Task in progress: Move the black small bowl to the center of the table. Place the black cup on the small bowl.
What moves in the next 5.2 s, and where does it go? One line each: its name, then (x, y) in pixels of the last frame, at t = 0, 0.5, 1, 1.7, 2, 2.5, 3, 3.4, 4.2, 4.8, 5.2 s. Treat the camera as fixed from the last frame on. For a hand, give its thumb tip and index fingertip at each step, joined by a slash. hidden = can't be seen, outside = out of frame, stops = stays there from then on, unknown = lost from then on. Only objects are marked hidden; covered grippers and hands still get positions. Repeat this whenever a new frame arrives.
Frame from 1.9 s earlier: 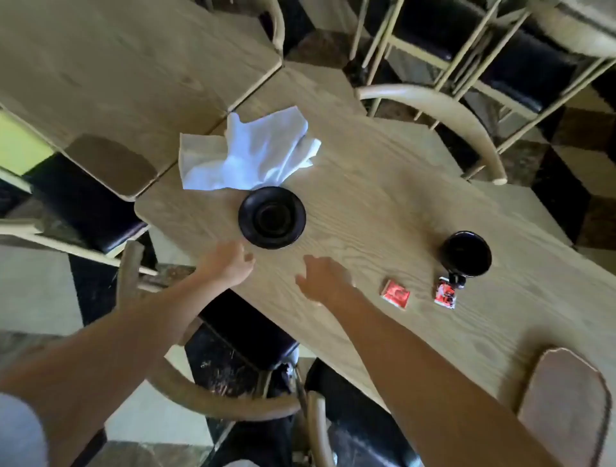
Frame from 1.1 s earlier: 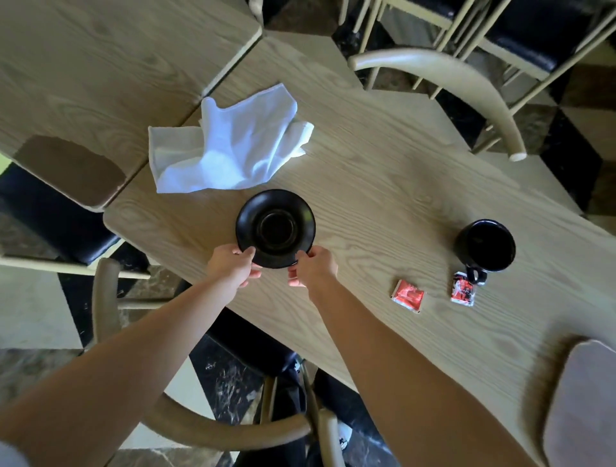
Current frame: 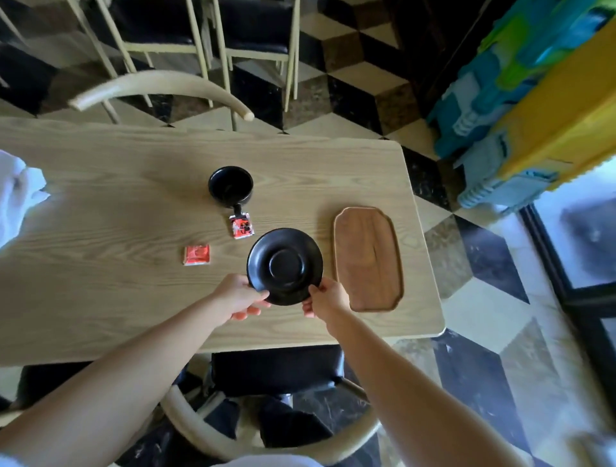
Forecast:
small black saucer-like bowl: (285, 266) (300, 272) (304, 262) stops
black cup: (231, 187) (231, 187) (231, 187) (231, 187) (231, 187) (231, 187) (231, 187) (238, 186) (243, 184) (294, 190) (320, 222)
left hand: (267, 296)/(263, 293) (284, 298)/(280, 296) (290, 285)/(287, 284) (289, 283)/(286, 282) (291, 281)/(289, 282) (277, 275)/(271, 274) (232, 217)/(215, 200) (235, 212)/(214, 179) (243, 209)/(227, 175) (293, 218)/(276, 174) (314, 253)/(307, 209)
right hand: (315, 290)/(309, 293) (325, 294)/(322, 291) (329, 283)/(327, 282) (328, 280)/(327, 280) (330, 280)/(328, 280) (345, 265)/(343, 283) (274, 214)/(275, 195) (251, 209)/(257, 172) (257, 206)/(261, 176) (298, 222)/(310, 181) (330, 251)/(335, 217)

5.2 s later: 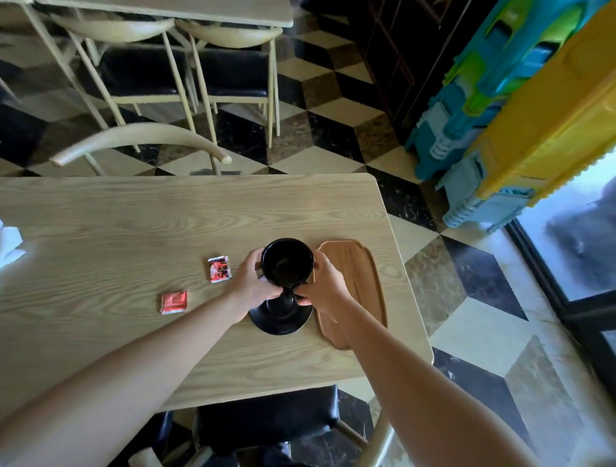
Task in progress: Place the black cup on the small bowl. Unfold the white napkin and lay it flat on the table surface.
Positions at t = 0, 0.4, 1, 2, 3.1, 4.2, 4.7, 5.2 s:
black cup: (287, 263) (283, 286) (281, 296) (282, 296) (275, 299) stops
white cloth napkin: (9, 245) (9, 245) (9, 245) (9, 245) (9, 245) (9, 245) outside outside
left hand: (282, 295)/(274, 250) (277, 316)/(267, 275) (278, 324)/(264, 283) (280, 324)/(265, 281) (206, 296)/(209, 284) outside outside outside
right hand: (299, 291)/(302, 256) (293, 312)/(298, 276) (291, 321)/(298, 285) (290, 320)/(297, 295) (250, 277)/(258, 264) outside outside outside

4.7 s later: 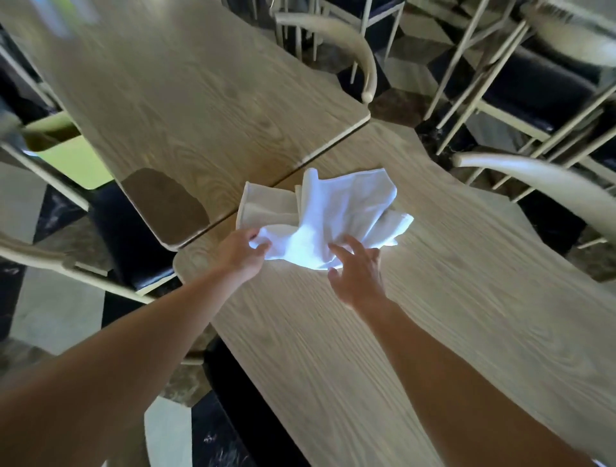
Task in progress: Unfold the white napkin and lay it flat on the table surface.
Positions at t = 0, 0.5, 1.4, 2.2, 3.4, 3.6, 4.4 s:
white cloth napkin: (320, 220) (362, 284) outside outside outside outside (398, 419)
left hand: (270, 242)/(262, 237) (334, 272)/(330, 273) unknown
right hand: (330, 269)/(328, 246) (361, 269)/(354, 236) unknown

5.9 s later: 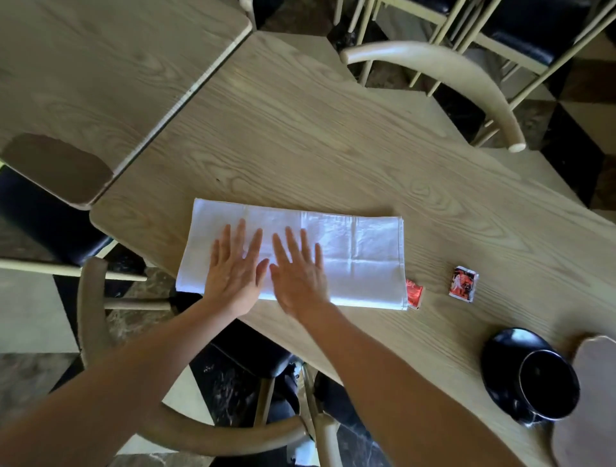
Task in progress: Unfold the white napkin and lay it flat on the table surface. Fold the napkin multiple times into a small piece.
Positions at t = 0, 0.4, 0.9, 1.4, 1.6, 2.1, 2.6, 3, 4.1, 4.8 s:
white cloth napkin: (294, 255) (292, 257) (295, 223) (279, 208) (279, 207) (272, 209) (275, 211) (274, 211) (318, 206) (345, 323)
left hand: (265, 262)/(256, 232) (247, 272)/(235, 239) (246, 229)/(241, 198) (229, 215)/(224, 183) (230, 211)/(220, 177) (281, 251)/(261, 238) (275, 241)/(263, 239) (269, 240)/(265, 240) (231, 147)/(229, 147) (281, 245)/(283, 242)
right hand: (274, 263)/(278, 232) (330, 272)/(343, 241) (349, 239)/(367, 214) (335, 228)/(357, 203) (334, 227)/(355, 202) (300, 189)/(279, 174) (302, 176)/(280, 172) (299, 171)/(285, 170) (409, 164)/(401, 152) (422, 285)/(425, 277)

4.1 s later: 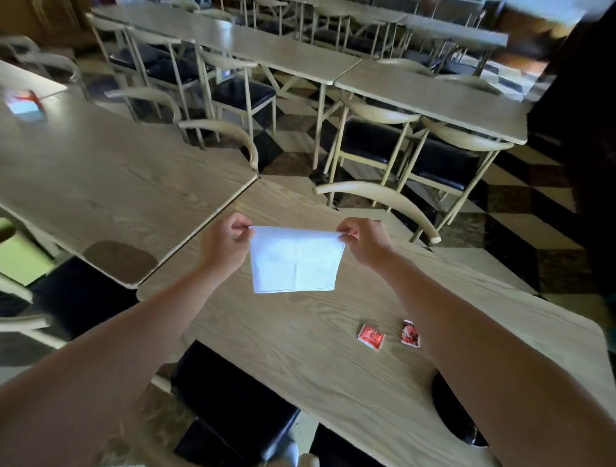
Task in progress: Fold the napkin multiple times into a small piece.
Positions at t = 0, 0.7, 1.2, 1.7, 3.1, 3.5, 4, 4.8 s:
white cloth napkin: (295, 259) (315, 333) (316, 313) (314, 321) (297, 315) stops
left hand: (251, 229)/(251, 229) (275, 282)/(276, 279) (283, 278)/(286, 278) (267, 330)/(277, 327) (291, 308)/(288, 290) (289, 316)/(285, 293) stops
right hand: (342, 236)/(338, 231) (360, 305)/(362, 301) (362, 299)/(356, 295) (353, 348)/(343, 344) (304, 314)/(307, 297) (287, 309)/(299, 290) (300, 319)/(319, 301) (304, 321)/(324, 302)

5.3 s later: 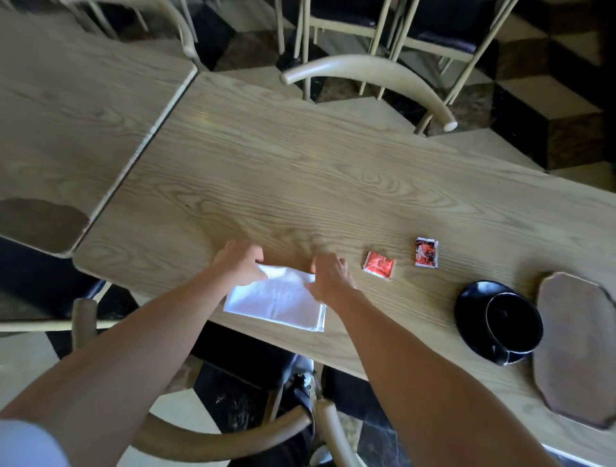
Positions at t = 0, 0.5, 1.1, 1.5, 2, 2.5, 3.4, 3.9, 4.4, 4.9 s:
white cloth napkin: (277, 298) (301, 280) (385, 345) outside outside outside outside (588, 311) (595, 315) (604, 317)
left hand: (261, 275)/(260, 265) (283, 263)/(277, 261) (384, 335)/(396, 306) (405, 431)/(410, 416) outside outside outside (579, 277)/(554, 288) (581, 294)/(563, 295) (578, 323)/(564, 311)
right hand: (310, 280)/(315, 265) (335, 270)/(342, 275) (392, 309)/(385, 301) outside outside outside outside outside/(608, 307) outside outside

